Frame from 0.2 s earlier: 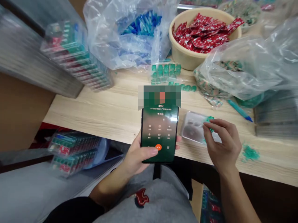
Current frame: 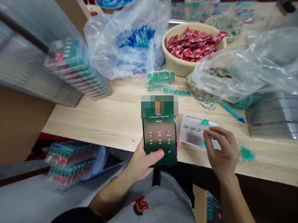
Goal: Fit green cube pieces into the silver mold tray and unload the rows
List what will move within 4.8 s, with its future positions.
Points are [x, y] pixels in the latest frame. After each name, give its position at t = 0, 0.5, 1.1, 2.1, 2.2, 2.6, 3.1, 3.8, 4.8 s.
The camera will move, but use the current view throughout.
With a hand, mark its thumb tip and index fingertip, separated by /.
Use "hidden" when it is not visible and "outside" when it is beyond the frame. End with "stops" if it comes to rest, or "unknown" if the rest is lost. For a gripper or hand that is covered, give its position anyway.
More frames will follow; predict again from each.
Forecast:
black smartphone: [160, 134] [210, 159] [293, 181] [287, 171] stops
green cube piece: hidden hidden hidden hidden hidden hidden [222, 181] [185, 123] [192, 128]
left hand: [167, 152]/[166, 135] [234, 169]/[235, 167] outside [246, 191]/[241, 186] [237, 189]/[232, 184] [233, 198]/[227, 188] [227, 187]/[223, 177] [188, 127]/[190, 123] [204, 149]/[210, 145]
right hand: [204, 134]/[204, 131] [269, 196]/[262, 190] [272, 218]/[262, 211] [268, 196]/[260, 191] [268, 194]/[260, 189] [264, 202]/[255, 195] [230, 187]/[227, 184] [239, 151]/[235, 151] [223, 147]/[220, 141]

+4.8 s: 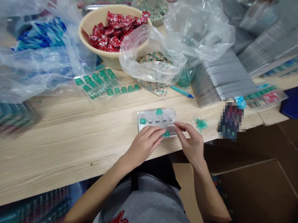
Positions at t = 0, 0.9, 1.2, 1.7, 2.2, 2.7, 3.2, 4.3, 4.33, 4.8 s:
green cube piece: [166, 134] [160, 142] [161, 149] [157, 152] [150, 119] [150, 120] hidden [151, 121] stops
green cube piece: [159, 111] [159, 111] [159, 111] [159, 111] [159, 111] [160, 110] [159, 132] [216, 146] [216, 147] [218, 166]
left hand: [162, 137]/[166, 132] [161, 139]/[158, 140] [157, 150]/[161, 150] [156, 154]/[158, 151] [150, 120]/[153, 117] [152, 122]/[155, 115] [157, 137]/[161, 131] [206, 121]/[203, 122] [204, 121]/[204, 122] [193, 129]/[200, 123]
right hand: [177, 128]/[173, 124] [165, 143]/[163, 140] [160, 150]/[157, 145] [160, 148]/[155, 152] [168, 116]/[164, 112] [160, 112]/[157, 110] [166, 134]/[158, 129] [234, 147]/[227, 147] [236, 149]/[229, 149] [231, 181]/[240, 170]

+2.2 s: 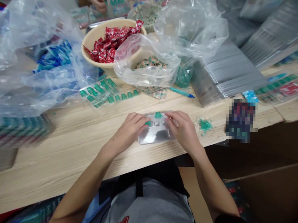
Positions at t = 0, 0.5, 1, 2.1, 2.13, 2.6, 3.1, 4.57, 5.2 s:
green cube piece: [158, 115] [159, 113] [153, 137] [222, 151] [221, 152] [223, 178] [160, 172] [157, 123] [157, 123]
left hand: [148, 125]/[152, 121] [150, 126]/[153, 119] [150, 143]/[152, 136] [203, 123]/[200, 125] [202, 123]/[203, 124] [194, 131]/[201, 125] [154, 170]/[160, 170] unknown
right hand: [167, 119]/[163, 115] [158, 116]/[156, 113] [159, 139]/[149, 134] [238, 151]/[230, 152] [240, 154]/[231, 153] [231, 193]/[240, 179] [161, 176]/[160, 170] unknown

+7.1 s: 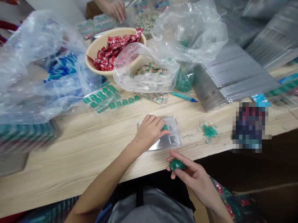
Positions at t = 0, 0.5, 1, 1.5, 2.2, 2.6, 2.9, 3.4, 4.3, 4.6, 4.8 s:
silvery clear mold tray: [161, 134] [161, 134] [161, 134] [161, 134] [161, 134] [158, 133] [158, 132] [155, 140] [78, 98] [88, 96] [88, 96]
green cube piece: [141, 133] [141, 133] [141, 133] [141, 133] [141, 133] [141, 133] [141, 133] [136, 135] [58, 98] [74, 97] [74, 97]
green cube piece: [149, 132] [149, 132] [149, 132] [149, 132] [149, 132] [149, 132] [149, 132] [143, 135] [66, 94] [81, 94] [81, 94]
green cube piece: [157, 131] [157, 131] [157, 131] [157, 131] [157, 131] [157, 131] [157, 131] [151, 133] [75, 89] [88, 90] [88, 90]
green cube piece: [165, 128] [164, 129] [164, 130] [164, 130] [164, 130] [164, 130] [164, 130] [159, 130] [84, 85] [94, 87] [94, 87]
green cube piece: hidden hidden [156, 154] [166, 136] [171, 129] [171, 129] [171, 129] [166, 129] [93, 81] [101, 84] [101, 84]
green cube piece: [177, 165] [181, 154] [168, 156] hidden hidden hidden hidden hidden hidden [149, 150] [139, 151]
left hand: [172, 132]/[164, 127] [164, 126]/[165, 126] [155, 160]/[160, 148] [165, 145]/[169, 136] [164, 143]/[165, 140] [151, 147]/[151, 153] [149, 147]/[150, 150] [142, 149]/[142, 153] [79, 107]/[87, 105] [93, 111]/[98, 106] [124, 155]/[131, 145]
right hand: [173, 169]/[169, 154] [179, 156]/[178, 149] [158, 158]/[160, 149] [180, 164]/[175, 158] [188, 161]/[183, 158] [170, 166]/[166, 166] [161, 170]/[157, 168] [156, 161]/[154, 167] [139, 161]/[137, 151] [144, 154]/[143, 141] [135, 157]/[136, 145]

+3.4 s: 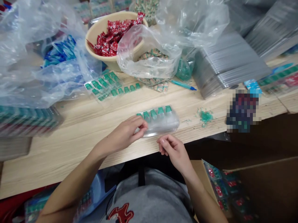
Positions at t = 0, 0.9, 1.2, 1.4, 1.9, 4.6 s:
silvery clear mold tray: [157, 121] [81, 80] [90, 79] stops
green cube piece: [139, 116] [61, 79] [76, 80] stops
green cube piece: [146, 115] [69, 75] [83, 77] stops
green cube piece: [154, 113] [77, 70] [90, 74] stops
green cube piece: [161, 111] [86, 66] [96, 71] stops
green cube piece: [169, 109] [95, 62] [103, 68] stops
green cube piece: hidden hidden [152, 130] [143, 128] [149, 143] [169, 111]
left hand: [145, 127]/[145, 131] [82, 89]/[90, 88] [97, 92]/[102, 88] [130, 129]/[136, 121] [144, 149]/[149, 147] [125, 135]/[130, 133]
right hand: [159, 136]/[157, 143] [143, 137]/[140, 131] [148, 131]/[146, 122] [141, 131]/[141, 123] [144, 153]/[145, 140] [177, 21]/[177, 18]

